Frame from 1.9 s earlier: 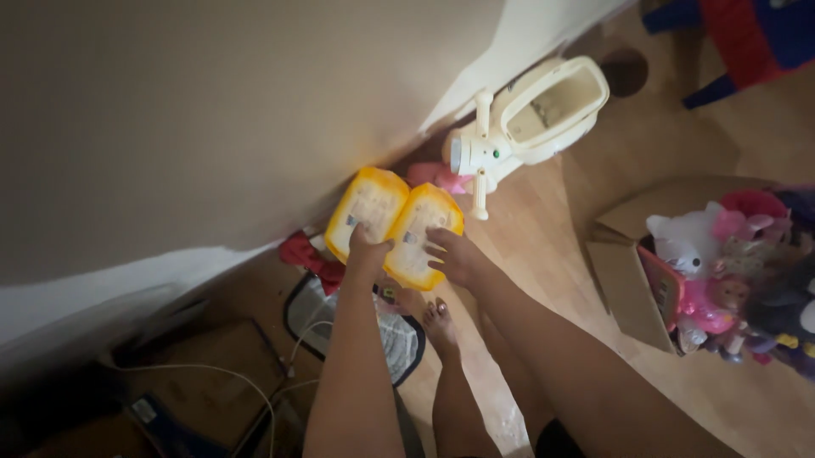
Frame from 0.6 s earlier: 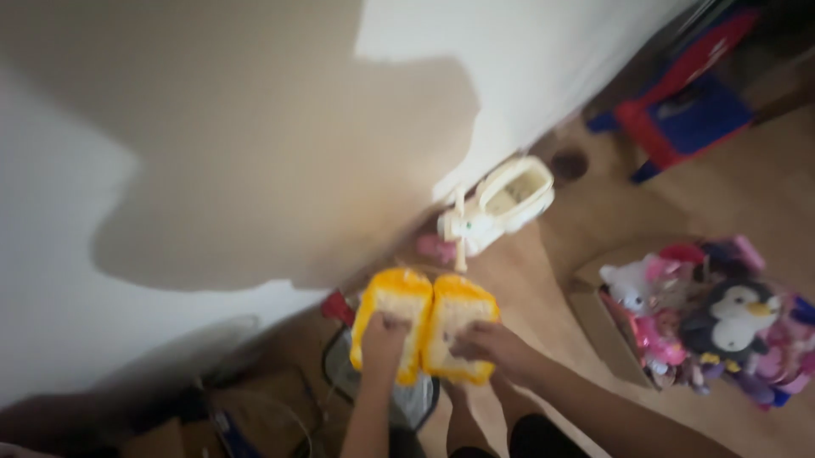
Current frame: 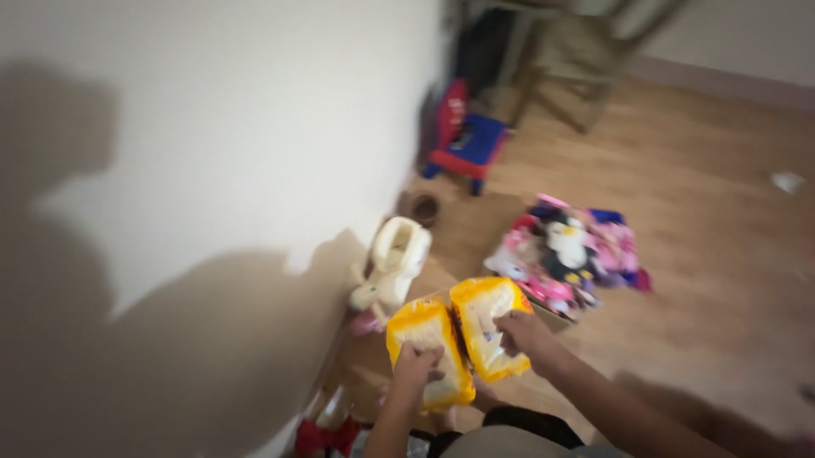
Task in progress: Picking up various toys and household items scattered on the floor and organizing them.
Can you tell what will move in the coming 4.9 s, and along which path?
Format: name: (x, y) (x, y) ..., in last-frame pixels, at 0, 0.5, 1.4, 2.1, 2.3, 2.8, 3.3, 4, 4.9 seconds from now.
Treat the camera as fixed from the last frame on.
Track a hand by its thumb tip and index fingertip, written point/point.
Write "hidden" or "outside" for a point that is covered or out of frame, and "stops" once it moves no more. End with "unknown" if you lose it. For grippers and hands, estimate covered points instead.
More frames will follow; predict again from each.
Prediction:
yellow diaper pack: (429, 352) (612, 398) outside outside outside outside outside outside outside
yellow diaper pack: (493, 327) (603, 398) outside outside outside outside outside outside outside
left hand: (438, 348)/(429, 345) (599, 376)/(587, 370) outside outside outside outside outside outside outside
right hand: (496, 322)/(499, 334) (705, 422)/(695, 436) outside outside outside outside outside outside outside

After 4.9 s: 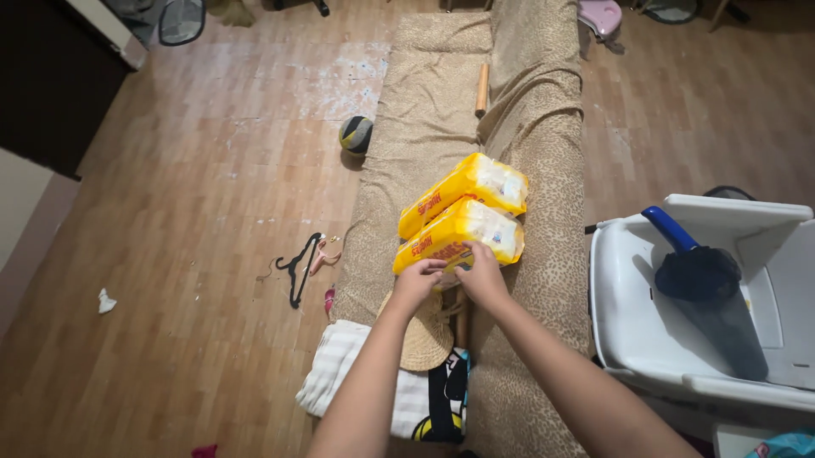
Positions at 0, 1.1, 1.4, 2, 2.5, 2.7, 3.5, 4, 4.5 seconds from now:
yellow diaper pack: (458, 239) (349, 452) stops
left hand: (441, 275)/(444, 265) outside outside outside outside outside outside outside outside
right hand: (456, 269)/(466, 242) outside outside outside outside outside outside outside outside

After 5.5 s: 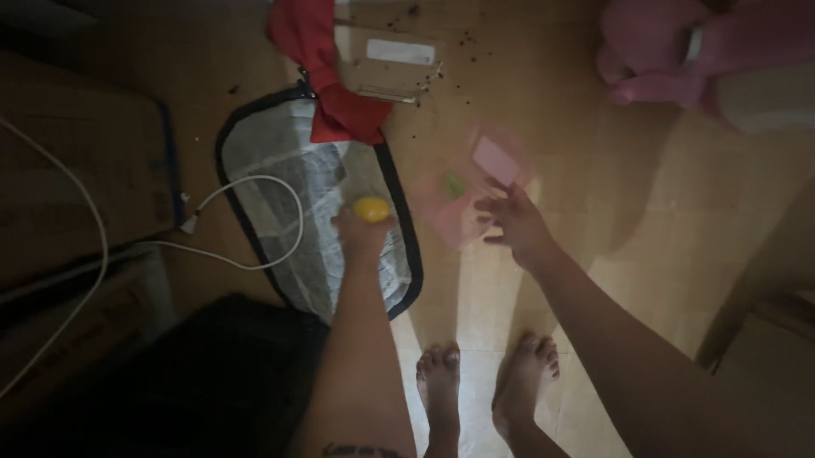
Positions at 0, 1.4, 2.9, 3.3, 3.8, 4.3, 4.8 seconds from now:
translucent pink lidded box: (474, 186) hidden hidden hidden hidden outside hidden

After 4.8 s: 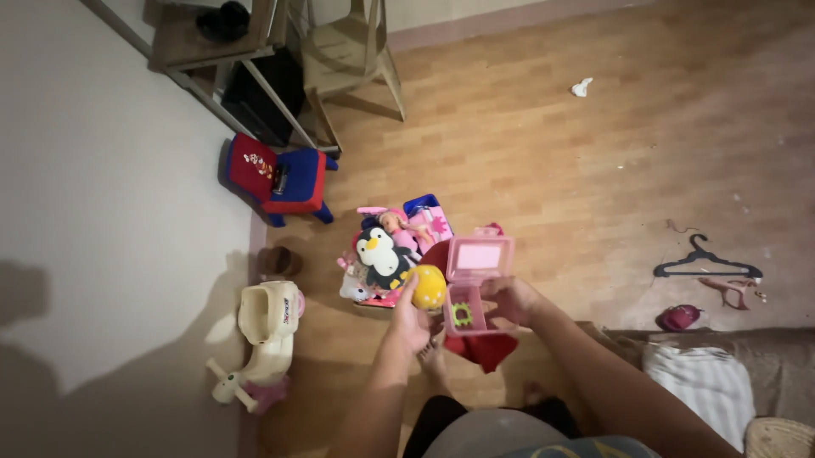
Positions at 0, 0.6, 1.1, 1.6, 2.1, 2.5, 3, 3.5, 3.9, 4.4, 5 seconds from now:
large red fabric bow: (465, 318) (457, 268) (474, 214) (456, 203) (452, 203) (454, 201) (462, 217) (491, 300) (584, 321) (678, 344) (626, 343)
yellow polka-dot ball toy: (427, 288) (411, 244) (404, 213) (405, 203) (409, 205) (400, 210) stops
translucent pink lidded box: (479, 285) (463, 245) (471, 196) (448, 195) (446, 197) (448, 194) (433, 199) (428, 242) (532, 287) (618, 308) (567, 325)
left hand: (414, 274)/(437, 280) (396, 227)/(422, 242) (413, 203)/(397, 210) (411, 200)/(395, 190) (412, 205)/(404, 192) (417, 189)/(408, 184) (408, 199)/(412, 196) (413, 257)/(411, 230) (507, 273)/(506, 265) (629, 310)/(591, 271) (574, 327)/(551, 306)
right hand: (489, 291)/(469, 282) (462, 250)/(454, 249) (472, 198)/(468, 199) (452, 197)/(450, 198) (449, 200)/(447, 197) (452, 196)/(450, 196) (462, 189)/(453, 197) (497, 252)/(478, 264) (575, 285)/(569, 279) (666, 310)/(646, 287) (599, 318)/(589, 299)

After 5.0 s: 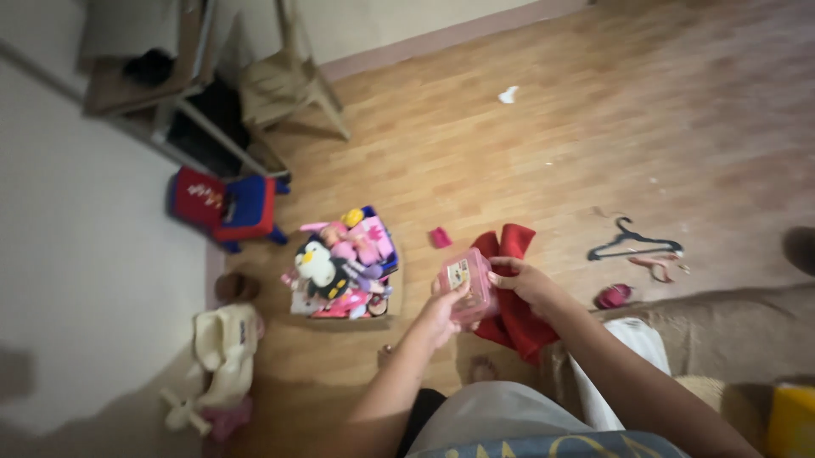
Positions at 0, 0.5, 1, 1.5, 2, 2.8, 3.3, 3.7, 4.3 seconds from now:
large red fabric bow: (512, 293) (434, 290) (389, 256) (364, 235) (365, 233) (368, 235) (353, 231) (358, 225) (358, 225)
translucent pink lidded box: (466, 285) (372, 309) (332, 283) (340, 251) (336, 243) (332, 242) (330, 244) (335, 233) (335, 233)
left hand: (467, 283)/(455, 272) (363, 300)/(373, 304) (328, 280)/(334, 280) (342, 249)/(327, 262) (334, 246)/(321, 252) (332, 249)/(327, 253) (329, 247)/(323, 253) (316, 242)/(309, 247) (251, 263)/(252, 266)
right hand: (489, 275)/(485, 262) (419, 291)/(418, 269) (374, 253)/(392, 232) (358, 238)/(364, 218) (360, 243)/(370, 217) (368, 243)/(374, 224) (354, 238)/(354, 224) (329, 235)/(329, 223) (267, 250)/(268, 240)

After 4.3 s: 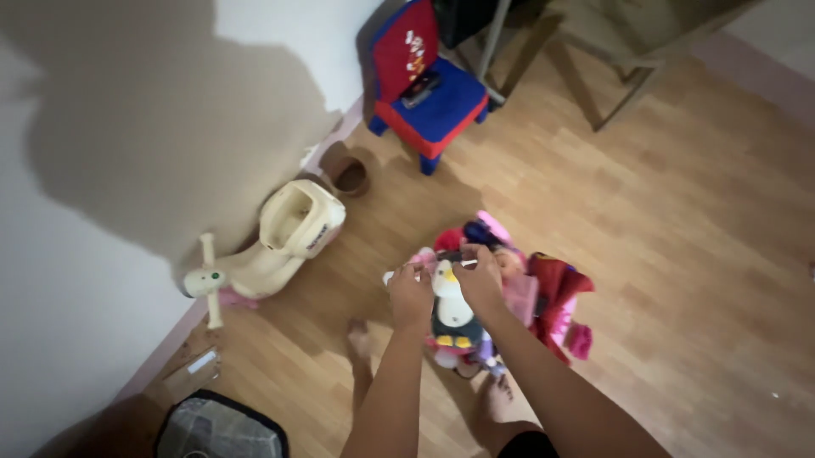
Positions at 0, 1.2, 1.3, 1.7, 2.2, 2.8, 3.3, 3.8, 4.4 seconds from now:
cream ride-on toy scooter: (273, 251) (273, 251) (273, 251) (273, 251) (274, 287) (267, 308) (252, 327) (282, 323) (282, 323)
brown round pot: (349, 176) (349, 176) (349, 176) (371, 188) (368, 193) (363, 248) (345, 354) outside outside
left hand: (426, 267)/(421, 265) (332, 187)/(326, 183) (330, 188)/(322, 183) (336, 194)/(326, 183) (348, 264)/(351, 249) (341, 301)/(337, 295) (315, 357)/(318, 332) (390, 442)/(404, 407) outside
right hand: (455, 265)/(465, 249) (355, 189)/(370, 186) (354, 185)/(368, 185) (369, 195)/(384, 203) (367, 202)/(387, 205) (363, 259)/(380, 260) (345, 409)/(382, 379) outside outside

